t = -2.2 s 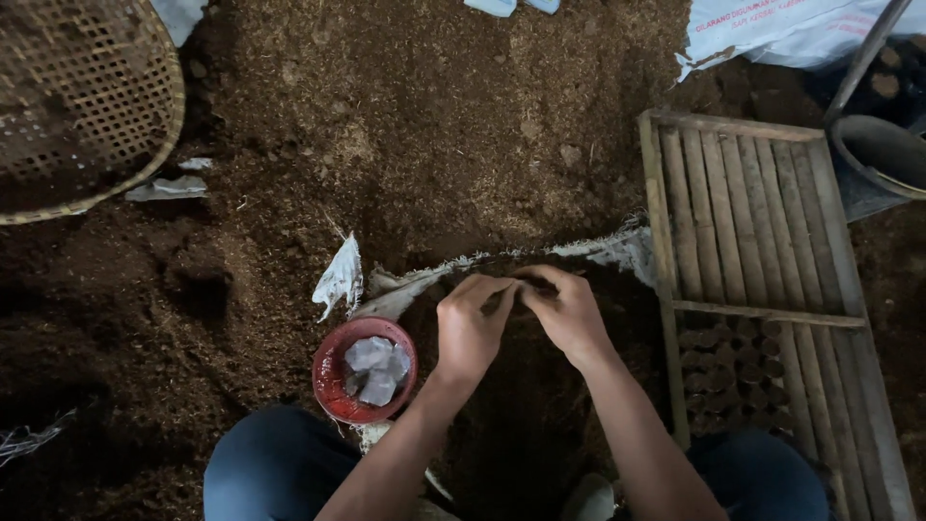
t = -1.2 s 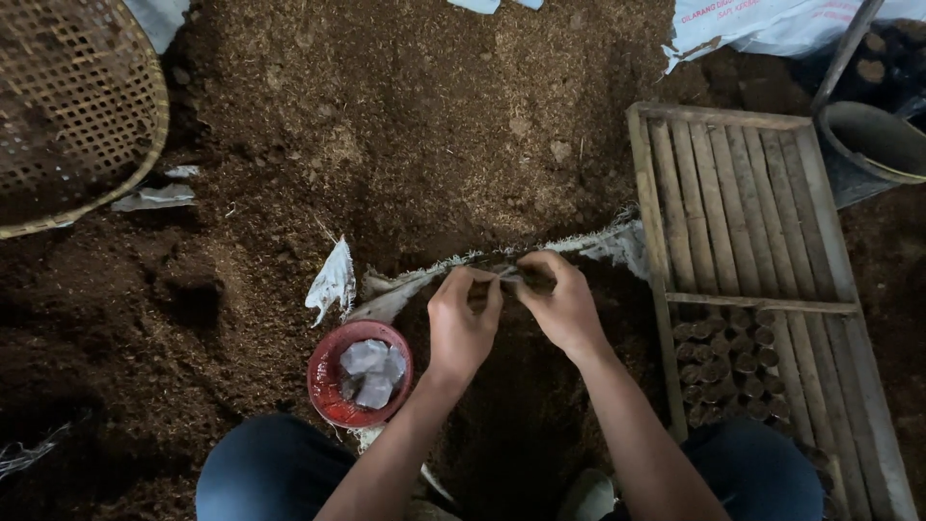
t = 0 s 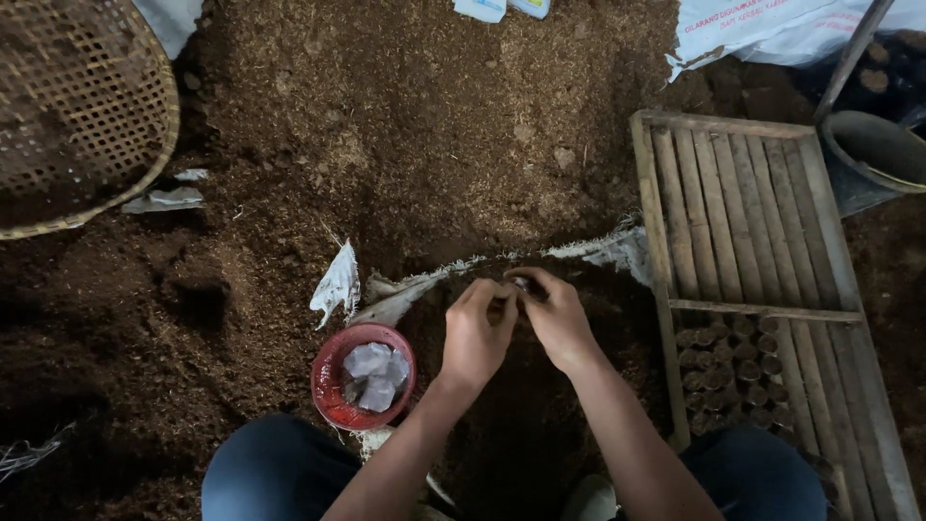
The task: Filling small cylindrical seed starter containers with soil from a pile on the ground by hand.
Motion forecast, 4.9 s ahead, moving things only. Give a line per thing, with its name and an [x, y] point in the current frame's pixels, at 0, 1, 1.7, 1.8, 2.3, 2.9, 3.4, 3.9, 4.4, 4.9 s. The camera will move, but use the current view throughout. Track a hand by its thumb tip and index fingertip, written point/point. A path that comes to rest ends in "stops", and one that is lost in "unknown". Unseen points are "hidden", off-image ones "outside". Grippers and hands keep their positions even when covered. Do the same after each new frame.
small clear plastic seedling sleeve: [518, 285] [513, 286] [510, 286] [509, 284] [514, 293] [511, 289] [496, 290] [497, 289] [519, 286] [516, 290]
left hand: [512, 297]/[510, 296] [503, 293]/[505, 285] [500, 290]/[503, 286] [501, 290]/[502, 286] [501, 292]/[502, 293] [497, 292]/[495, 287] [506, 286]/[499, 279] [504, 285]/[497, 275] [536, 314]/[520, 264] [522, 312]/[517, 277]
right hand: [513, 287]/[503, 274] [513, 291]/[505, 267] [515, 285]/[504, 272] [514, 289]/[508, 270] [522, 297]/[516, 285] [522, 289]/[521, 284] [509, 289]/[510, 284] [505, 283]/[508, 272] [535, 274]/[539, 273] [528, 274]/[529, 268]

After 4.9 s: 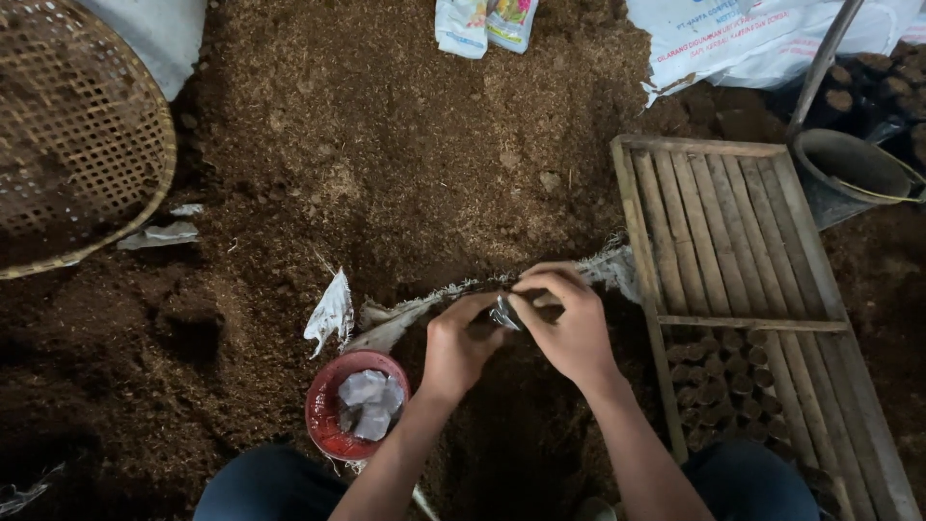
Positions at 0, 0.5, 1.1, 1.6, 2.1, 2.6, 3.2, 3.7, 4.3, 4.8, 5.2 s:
small clear plastic seedling sleeve: [503, 313] [497, 309] [498, 305] [485, 296] [487, 304] [493, 313] [492, 305] [490, 305] [498, 307] [501, 304] [493, 300]
left hand: [511, 333]/[504, 299] [500, 322]/[494, 290] [502, 324]/[491, 290] [494, 320]/[480, 285] [494, 319]/[479, 288] [489, 328]/[488, 294] [489, 320]/[478, 289] [492, 323]/[478, 291] [502, 324]/[489, 295] [505, 328]/[493, 297] [495, 325]/[482, 293]
right hand: [514, 296]/[514, 290] [511, 308]/[511, 304] [525, 299]/[526, 300] [460, 401]/[471, 381] [510, 330]/[508, 341] [512, 302]/[515, 300] [520, 288]/[523, 285] [475, 415]/[486, 400] [555, 251]/[549, 296] [542, 261]/[541, 284] [487, 352]/[490, 346]

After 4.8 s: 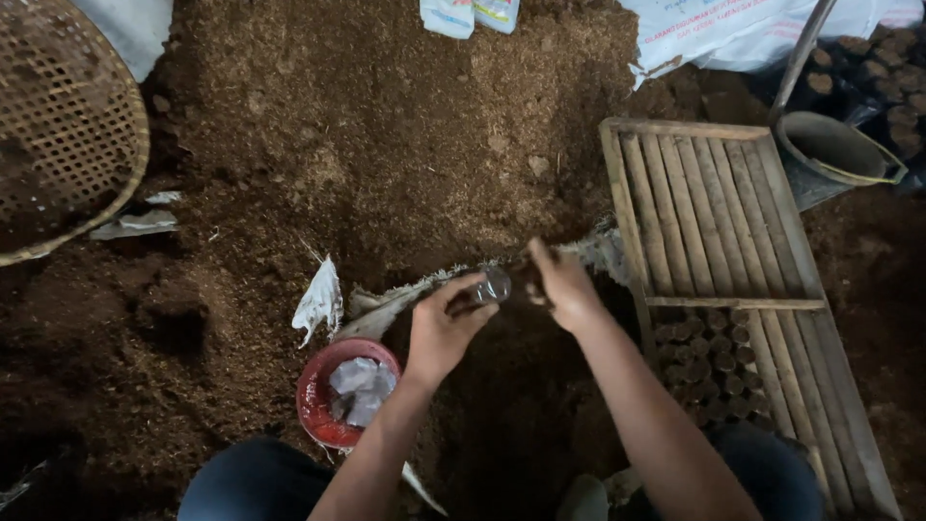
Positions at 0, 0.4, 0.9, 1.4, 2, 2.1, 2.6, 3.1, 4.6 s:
right hand: [532, 243]/[531, 266] [477, 336]/[480, 330] [452, 370]/[461, 383] [582, 193]/[574, 222] [561, 186]/[551, 220] [558, 191]/[551, 221] [563, 191]/[553, 225] [570, 182]/[553, 224] [573, 183]/[566, 233]

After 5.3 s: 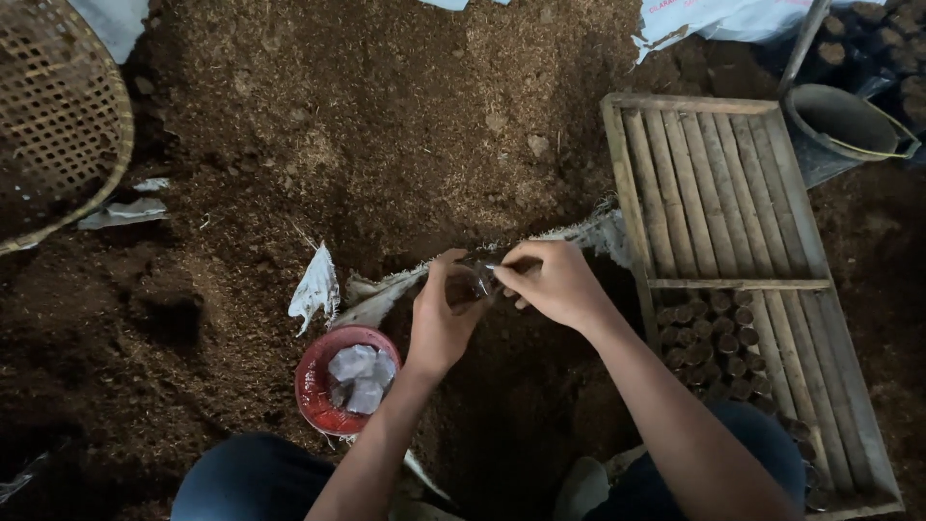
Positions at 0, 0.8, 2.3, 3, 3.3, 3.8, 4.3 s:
left hand: [489, 300]/[464, 249] [479, 289]/[488, 282] [470, 285]/[473, 280] [467, 280]/[467, 281] [470, 285]/[471, 278] [468, 283]/[470, 275] [470, 282]/[465, 270]
right hand: [499, 272]/[503, 268] [504, 271]/[505, 270] [475, 276]/[476, 258] [478, 279]/[475, 253] [475, 282]/[469, 258] [473, 275]/[473, 258] [481, 273]/[483, 258]

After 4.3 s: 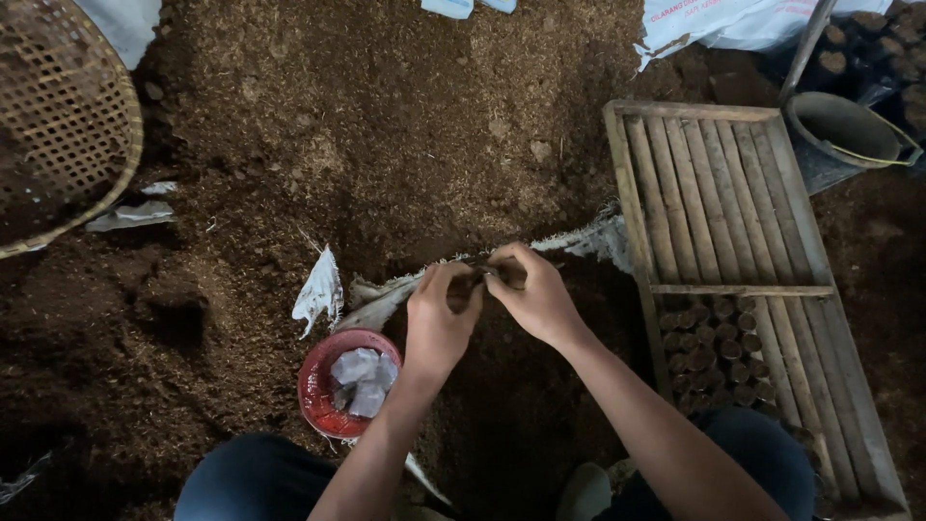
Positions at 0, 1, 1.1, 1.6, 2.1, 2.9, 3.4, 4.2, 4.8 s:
right hand: [485, 276]/[487, 261] [474, 281]/[472, 259] [478, 282]/[470, 260] [484, 277]/[485, 252] [479, 284]/[471, 257] [474, 285]/[465, 267] [488, 271]/[487, 266] [475, 272]/[469, 261] [488, 273]/[486, 261]

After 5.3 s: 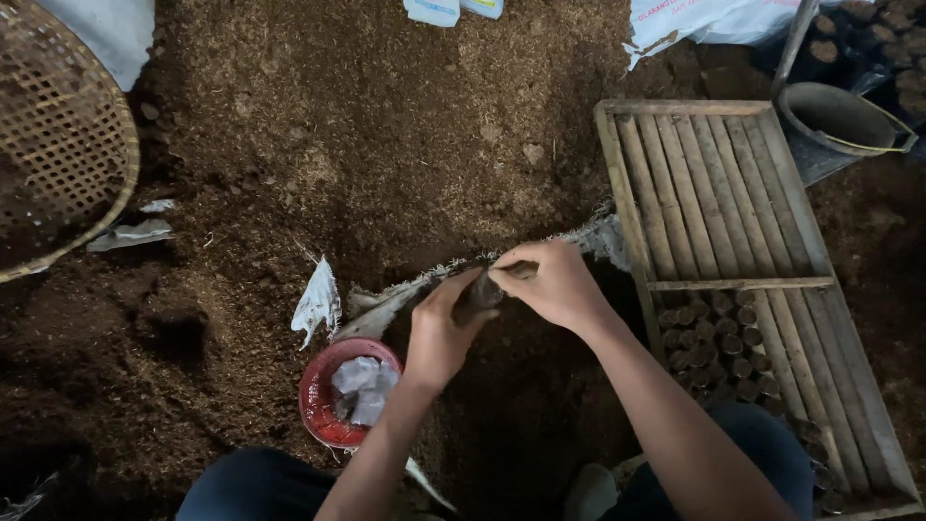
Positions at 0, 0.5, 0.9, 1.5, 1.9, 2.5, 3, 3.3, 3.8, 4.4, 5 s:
left hand: [496, 309]/[480, 267] [486, 305]/[471, 269] [496, 309]/[482, 273] [488, 309]/[481, 273] [485, 308]/[478, 275] [476, 309]/[469, 275] [485, 307]/[475, 277] [484, 313]/[473, 282] [481, 302]/[463, 271] [483, 304]/[464, 272] [475, 310]/[461, 278]
right hand: [496, 273]/[496, 267] [495, 302]/[497, 299] [484, 300]/[486, 276] [474, 299]/[484, 277] [484, 283]/[483, 272] [494, 279]/[496, 274] [479, 291]/[482, 277] [476, 292]/[481, 281] [486, 285]/[484, 270] [499, 256]/[496, 253] [469, 321]/[473, 311]

